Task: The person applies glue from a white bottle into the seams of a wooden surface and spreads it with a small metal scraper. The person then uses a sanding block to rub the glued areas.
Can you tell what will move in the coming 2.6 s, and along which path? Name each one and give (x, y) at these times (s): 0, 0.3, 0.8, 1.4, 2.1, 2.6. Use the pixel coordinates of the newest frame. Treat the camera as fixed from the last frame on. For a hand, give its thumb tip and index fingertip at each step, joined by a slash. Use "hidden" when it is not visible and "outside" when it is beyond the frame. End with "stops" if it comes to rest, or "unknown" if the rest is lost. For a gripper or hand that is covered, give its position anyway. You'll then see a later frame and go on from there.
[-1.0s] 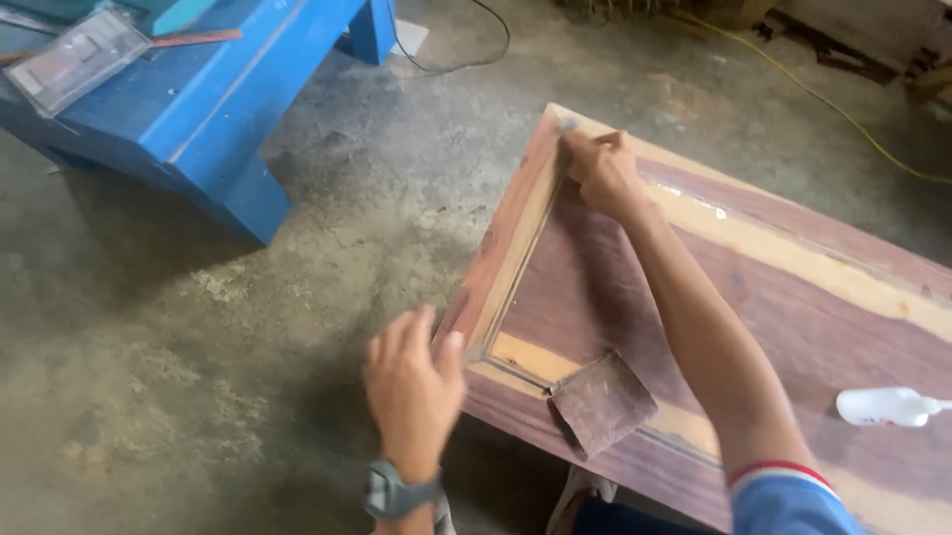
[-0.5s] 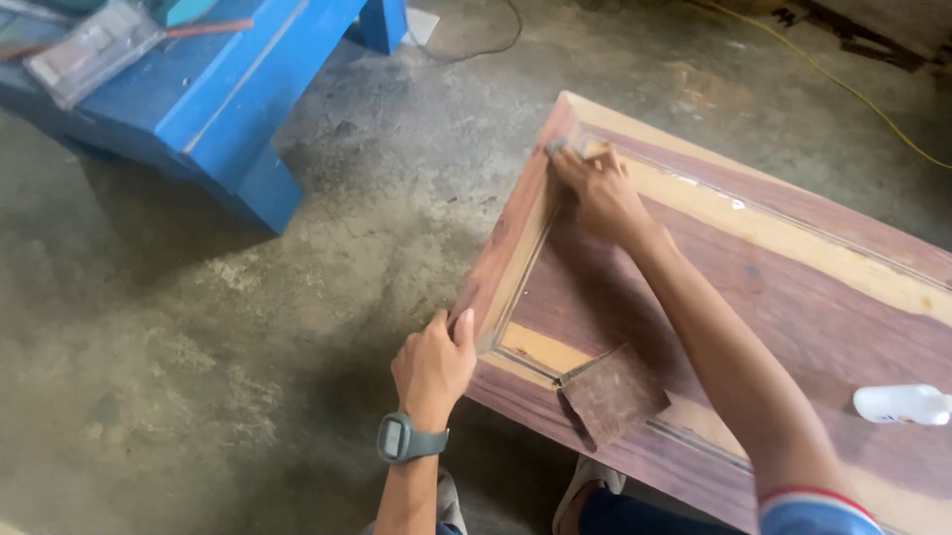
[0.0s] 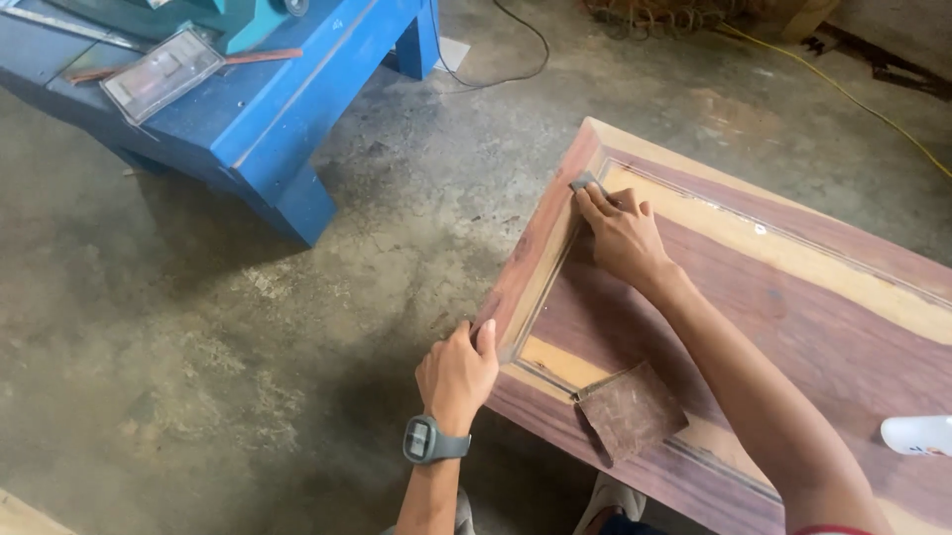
small metal scraper: (586, 184) (592, 142) (552, 197) (629, 154) (587, 172) (617, 170)
left hand: (489, 323)/(467, 329) (487, 322)/(469, 334) (489, 319)/(476, 337) (489, 317)/(483, 346) (494, 317)/(479, 333) (495, 315)/(484, 347)
right hand: (606, 225)/(580, 186) (607, 196)/(590, 155) (602, 240)/(563, 199) (602, 197)/(608, 185) (587, 217)/(577, 190) (594, 205)/(597, 185)

